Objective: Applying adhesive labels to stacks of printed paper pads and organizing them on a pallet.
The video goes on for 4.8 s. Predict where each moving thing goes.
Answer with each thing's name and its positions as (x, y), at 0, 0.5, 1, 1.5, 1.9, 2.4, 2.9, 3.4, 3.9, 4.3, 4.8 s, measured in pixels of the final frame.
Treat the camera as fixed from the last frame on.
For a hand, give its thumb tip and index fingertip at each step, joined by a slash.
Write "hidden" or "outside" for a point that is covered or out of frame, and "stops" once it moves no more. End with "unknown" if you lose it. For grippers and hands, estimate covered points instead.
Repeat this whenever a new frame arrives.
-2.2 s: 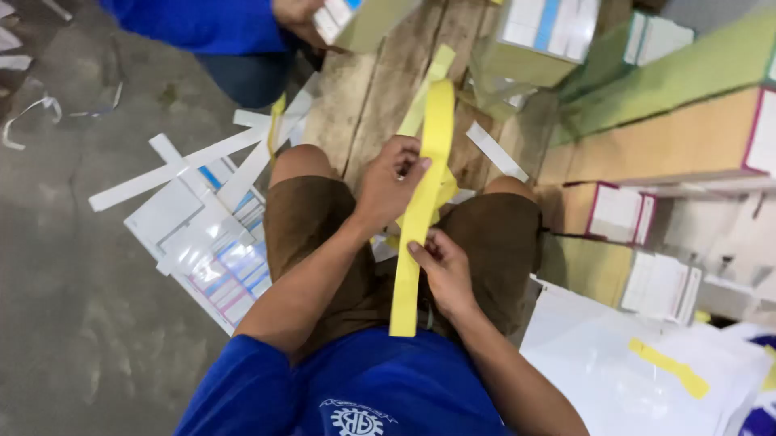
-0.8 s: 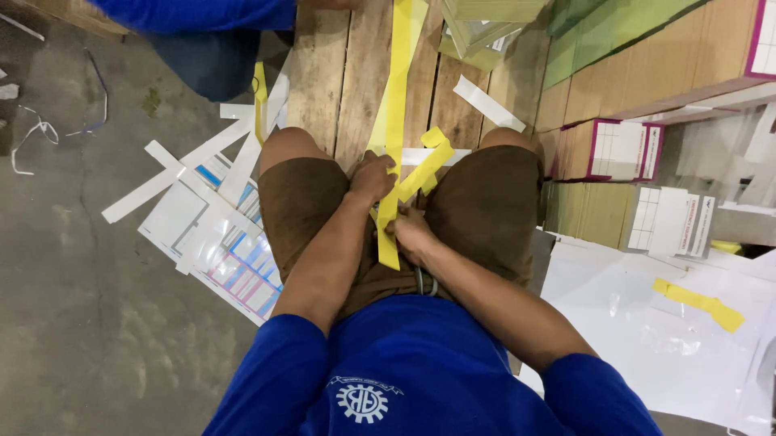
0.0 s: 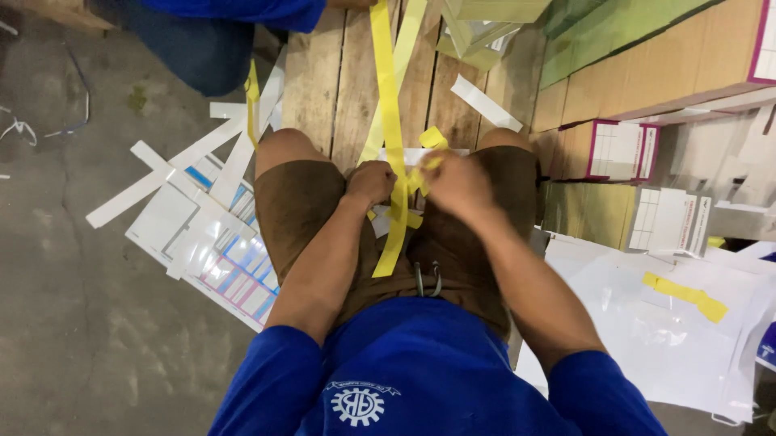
stack of printed labels with blue stripe: (495, 10) (495, 10) (512, 5) (506, 3) (396, 95) (384, 121) (387, 123) (390, 119) (386, 123) (386, 119) (386, 116)
long yellow paper strip: (393, 143) (395, 162) stops
left hand: (395, 178)/(391, 177) (431, 9)/(435, 26) outside/(472, 10) outside/(467, 10) (366, 138)/(363, 74) (363, 151)/(350, 97) (369, 149)/(350, 91) (375, 156)/(351, 104) (372, 140)/(363, 140) (373, 136)/(365, 134) (345, 94)/(362, 107)
right hand: (422, 170)/(426, 159) outside outside outside (437, 120)/(443, 61) (403, 131)/(408, 85) (410, 142)/(409, 83) (417, 141)/(414, 83) (413, 126)/(408, 127) (411, 120)/(407, 122) (428, 99)/(415, 99)

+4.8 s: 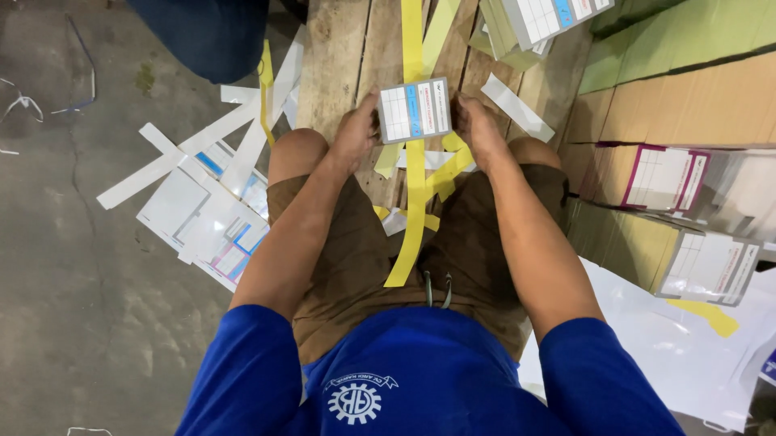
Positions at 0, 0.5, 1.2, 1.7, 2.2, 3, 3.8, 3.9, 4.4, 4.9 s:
long yellow paper strip: (415, 153) (415, 153) (417, 145) (418, 165) (416, 175) (419, 163) (421, 147) stops
left hand: (375, 90)/(390, 101) (371, 84)/(398, 97) (371, 137)/(378, 129) (379, 143)/(382, 142) (404, 150)/(407, 153) (399, 172)/(415, 183) (417, 203)/(412, 197) (415, 201)/(411, 197) (414, 199)/(412, 194) (407, 178)/(408, 180)
right hand: (464, 98)/(448, 95) (449, 104)/(432, 98) (412, 206)/(409, 198) (436, 242)/(422, 221) (436, 259)/(422, 238) (431, 200)/(429, 194) (418, 198)/(415, 192) (422, 199)/(417, 191) (428, 202)/(427, 195) (427, 179)/(429, 175)

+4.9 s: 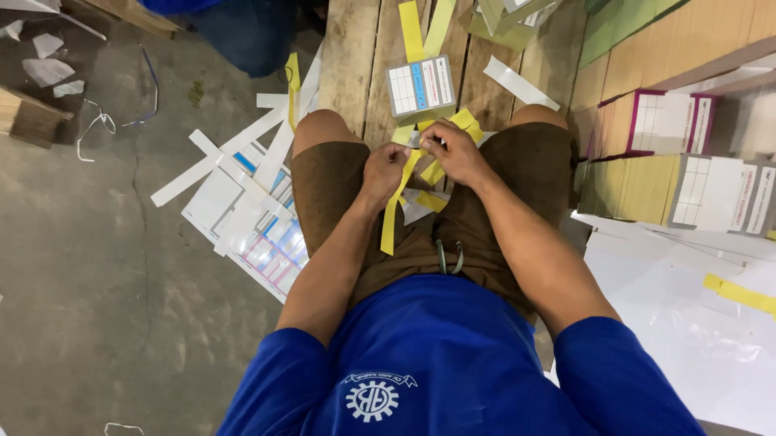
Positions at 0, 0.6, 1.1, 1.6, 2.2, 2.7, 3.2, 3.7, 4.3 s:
short yellow paper strip piece: (392, 208) (388, 220) (10, 220) hidden hidden hidden hidden hidden hidden
left hand: (407, 151)/(410, 153) (406, 159)/(399, 155) (46, 333)/outside (260, 102)/(241, 81) (418, 141)/(416, 125) (414, 143)/(414, 140) (411, 147)/(414, 145) stops
right hand: (423, 143)/(425, 140) (419, 162)/(420, 153) (426, 155)/(425, 143) (427, 182)/(431, 170) (424, 144)/(424, 131) (421, 142)/(423, 130) (419, 142)/(420, 133) (419, 143)/(420, 134) (419, 146)/(422, 139)

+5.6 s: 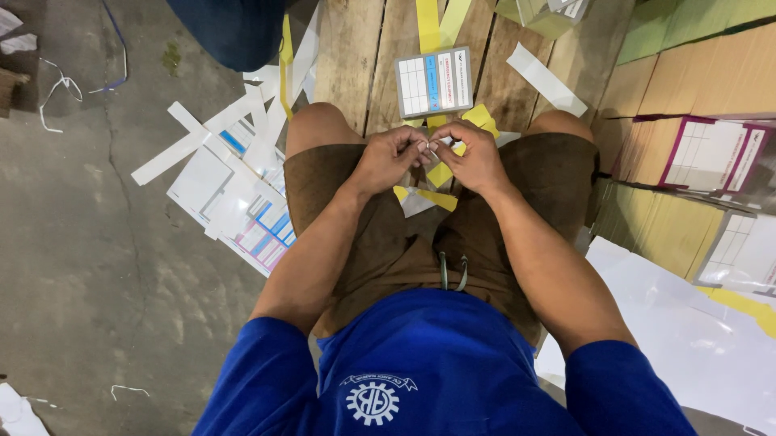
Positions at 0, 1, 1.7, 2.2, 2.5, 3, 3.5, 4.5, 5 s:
left hand: (422, 146)/(426, 144) (422, 148)/(425, 149) (424, 148)/(426, 148) (425, 147)/(427, 146) (427, 148)/(428, 148) (424, 149)/(426, 149) (426, 147)/(428, 145) (431, 161)/(431, 156) (431, 158)/(434, 155)
right hand: (434, 145)/(436, 138) (434, 146)/(435, 140) (435, 146)/(436, 138) (436, 145)/(437, 138) (435, 146)/(438, 140) (436, 147)/(437, 140) (445, 145)/(448, 138) (441, 161)/(445, 157) (442, 161)/(444, 153)

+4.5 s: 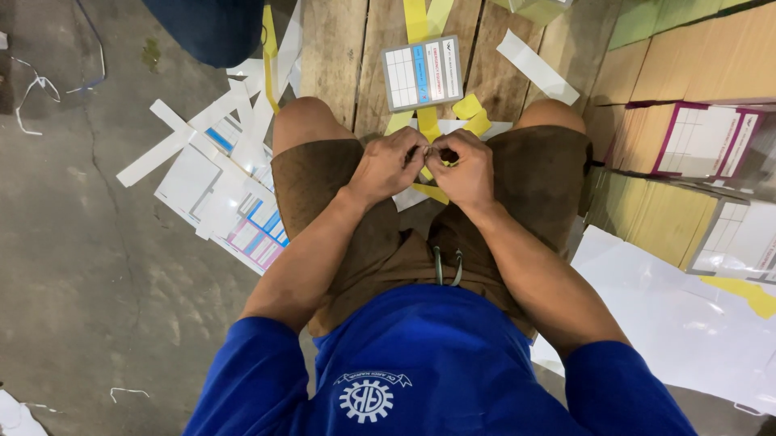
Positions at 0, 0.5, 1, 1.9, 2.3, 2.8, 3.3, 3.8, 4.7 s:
left hand: (421, 151)/(421, 145) (422, 148)/(424, 144) (423, 152)/(425, 145) (422, 148)/(424, 145) (426, 153)/(426, 146) (426, 149)/(428, 145) (416, 136)/(413, 129) (403, 115)/(400, 111) (414, 140)/(414, 111)
right hand: (432, 150)/(436, 146) (434, 150)/(435, 142) (436, 152)/(437, 144) (434, 150)/(437, 142) (436, 154)/(438, 145) (440, 149)/(440, 139) (439, 148)/(442, 145) (429, 182)/(431, 174) (430, 131)/(435, 124)

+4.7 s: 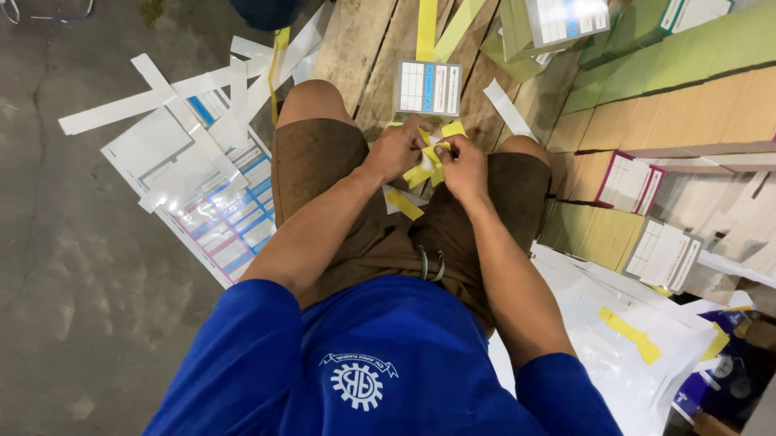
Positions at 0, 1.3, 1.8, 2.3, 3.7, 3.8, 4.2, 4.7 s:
stack of printed labels with blue stripe: (428, 90) (440, 76) (437, 77) (437, 81) (430, 76) stops
long yellow paper strip: (430, 148) (436, 114) (431, 56) (439, 33) (421, 129) (421, 133) (421, 128) (420, 123)
left hand: (419, 153)/(428, 128) (418, 68)/(398, 54) (435, 72)/(404, 50) (429, 65)/(393, 55) (430, 108)/(408, 27) (432, 112)/(417, 32) (430, 104)/(421, 34) (431, 104)/(416, 38)
right hand: (436, 150)/(441, 146) (479, 22)/outside (443, 17)/outside outside (436, 66)/(435, 57) (437, 62)/(435, 54) (442, 41)/(441, 32) (437, 69)/(431, 62)

